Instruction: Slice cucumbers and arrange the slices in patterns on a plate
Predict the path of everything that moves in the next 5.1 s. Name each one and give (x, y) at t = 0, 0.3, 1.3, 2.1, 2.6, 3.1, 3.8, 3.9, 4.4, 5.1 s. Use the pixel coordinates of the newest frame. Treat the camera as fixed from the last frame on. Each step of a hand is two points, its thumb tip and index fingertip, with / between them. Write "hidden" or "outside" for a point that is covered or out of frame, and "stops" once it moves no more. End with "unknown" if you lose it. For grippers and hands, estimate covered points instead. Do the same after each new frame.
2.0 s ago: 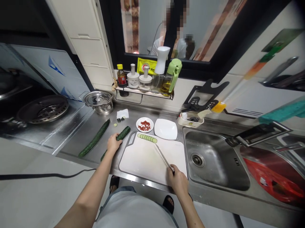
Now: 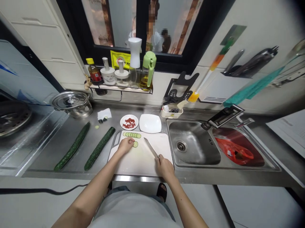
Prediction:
black-handled kitchen knife: (155, 154) (155, 154) (148, 161) (148, 160) (147, 158) (145, 157) (146, 158) (146, 158) (145, 157) (145, 155)
left hand: (132, 143)/(134, 141) (129, 147)/(130, 146) (127, 147)/(127, 145) stops
right hand: (158, 157)/(158, 160) (158, 158)/(159, 160) (152, 164)/(153, 164) (154, 163)/(153, 164) (153, 161)/(152, 163) (150, 160)/(150, 161) (153, 161)/(151, 162) (153, 162)/(151, 162) (152, 161)/(149, 161) (151, 156)/(150, 157)

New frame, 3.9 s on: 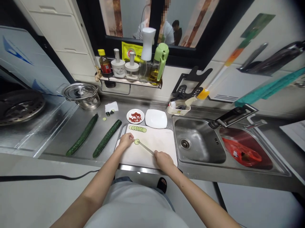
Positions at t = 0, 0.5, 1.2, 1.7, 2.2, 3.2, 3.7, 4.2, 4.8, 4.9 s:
black-handled kitchen knife: (152, 152) (150, 150) (151, 149) (153, 151) (159, 150) (164, 147) stops
round cucumber slice: (137, 142) (137, 142) (137, 142) (137, 142) (137, 142) (132, 134) (131, 132) stops
left hand: (133, 140)/(133, 138) (134, 140)/(133, 138) (134, 140)/(133, 138) (133, 140)/(133, 138) (134, 140)/(134, 139) (130, 134)/(130, 132) (128, 132)/(129, 131) (142, 130)/(142, 128) stops
right hand: (158, 156)/(156, 156) (157, 155)/(154, 155) (157, 151)/(155, 151) (159, 154)/(158, 155) (163, 155)/(162, 156) (166, 153)/(166, 148) (166, 153)/(166, 146) (166, 153)/(166, 155) stops

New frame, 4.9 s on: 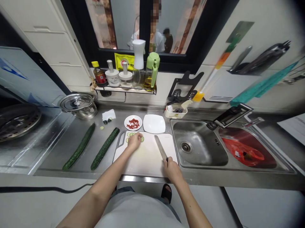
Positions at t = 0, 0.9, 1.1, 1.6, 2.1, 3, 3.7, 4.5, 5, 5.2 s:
black-handled kitchen knife: (163, 155) (157, 163) (156, 164) (156, 164) (155, 164) (153, 162) (156, 165) (153, 160) stops
round cucumber slice: (142, 139) (137, 149) stops
left hand: (139, 138)/(141, 137) (132, 149)/(134, 145) stops
right hand: (166, 160)/(167, 162) (163, 168)/(165, 170) (162, 169)/(164, 171) (162, 169)/(164, 170) (161, 170)/(163, 171) (157, 166)/(159, 167) (162, 171)/(163, 171) (156, 164)/(158, 164) (157, 162)/(159, 161) (157, 163)/(159, 162)

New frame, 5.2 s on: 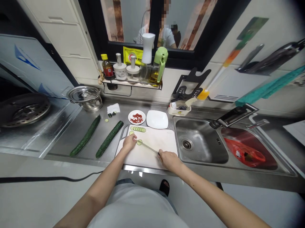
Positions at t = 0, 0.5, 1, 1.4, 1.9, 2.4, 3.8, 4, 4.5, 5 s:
black-handled kitchen knife: (155, 151) (159, 156) (161, 154) (163, 152) (161, 151) (162, 150) (162, 150) (162, 150) (162, 150) (159, 155)
round cucumber slice: (140, 142) (140, 142) (140, 142) (140, 142) (140, 142) (134, 136) stops
round cucumber slice: (143, 130) (143, 130) (143, 130) (143, 130) (143, 130) (143, 130) (144, 130) (144, 130) (142, 141) (140, 144)
left hand: (135, 140)/(136, 138) (135, 141)/(136, 138) (137, 141)/(137, 139) (139, 141)/(138, 139) (138, 141)/(139, 141) (131, 135)/(132, 133) (144, 130)/(144, 128) (143, 130)/(145, 129) (138, 140)/(140, 137) (136, 142)/(137, 139)
right hand: (159, 155)/(161, 155) (163, 161)/(165, 160) (165, 161)/(166, 164) (164, 158)/(165, 160) (164, 157)/(165, 159) (165, 156)/(165, 159) (165, 156)/(165, 158) (165, 156)/(165, 158) (164, 156)/(165, 158) (163, 161)/(164, 163)

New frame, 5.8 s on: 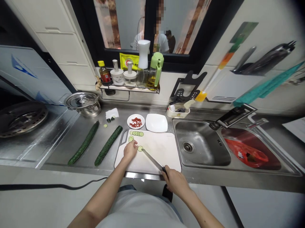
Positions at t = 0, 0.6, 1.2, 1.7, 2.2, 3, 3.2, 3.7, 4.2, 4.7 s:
black-handled kitchen knife: (158, 165) (158, 164) (157, 163) (157, 163) (156, 162) (157, 159) (156, 159) (161, 163) (162, 156) (161, 155)
right hand: (164, 171)/(165, 173) (164, 170)/(165, 171) (162, 167)/(162, 167) (161, 168)/(162, 168) (161, 166)/(161, 165) (162, 163)/(163, 162) (162, 164)/(163, 163) (167, 169)/(168, 169) (165, 161)/(167, 164) (164, 161)/(166, 163)

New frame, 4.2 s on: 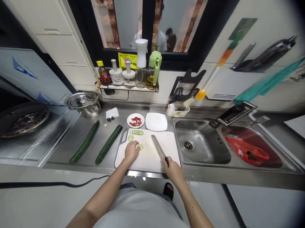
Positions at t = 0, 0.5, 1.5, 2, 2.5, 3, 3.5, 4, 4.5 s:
black-handled kitchen knife: (162, 154) (161, 153) (161, 153) (162, 153) (162, 153) (162, 153) (161, 153) (159, 157) (158, 160)
round cucumber slice: (141, 147) (141, 147) (131, 140) hidden hidden hidden hidden hidden hidden
round cucumber slice: (141, 133) (141, 133) (141, 133) (141, 133) (142, 133) (142, 137) (142, 144) stops
left hand: (138, 146)/(138, 144) (138, 146)/(139, 146) (128, 140)/(129, 138) (135, 136)/(136, 133) (141, 134)/(142, 131) (139, 136)/(141, 134) (141, 142)/(144, 141) (138, 141)/(140, 141) (138, 141)/(140, 141)
right hand: (165, 159)/(166, 162) (163, 159)/(165, 161) (164, 159)/(165, 161) (164, 158)/(165, 161) (164, 158)/(165, 160) (164, 158)/(165, 160) (164, 158)/(165, 160) (163, 162)/(165, 164) (163, 166)/(165, 167)

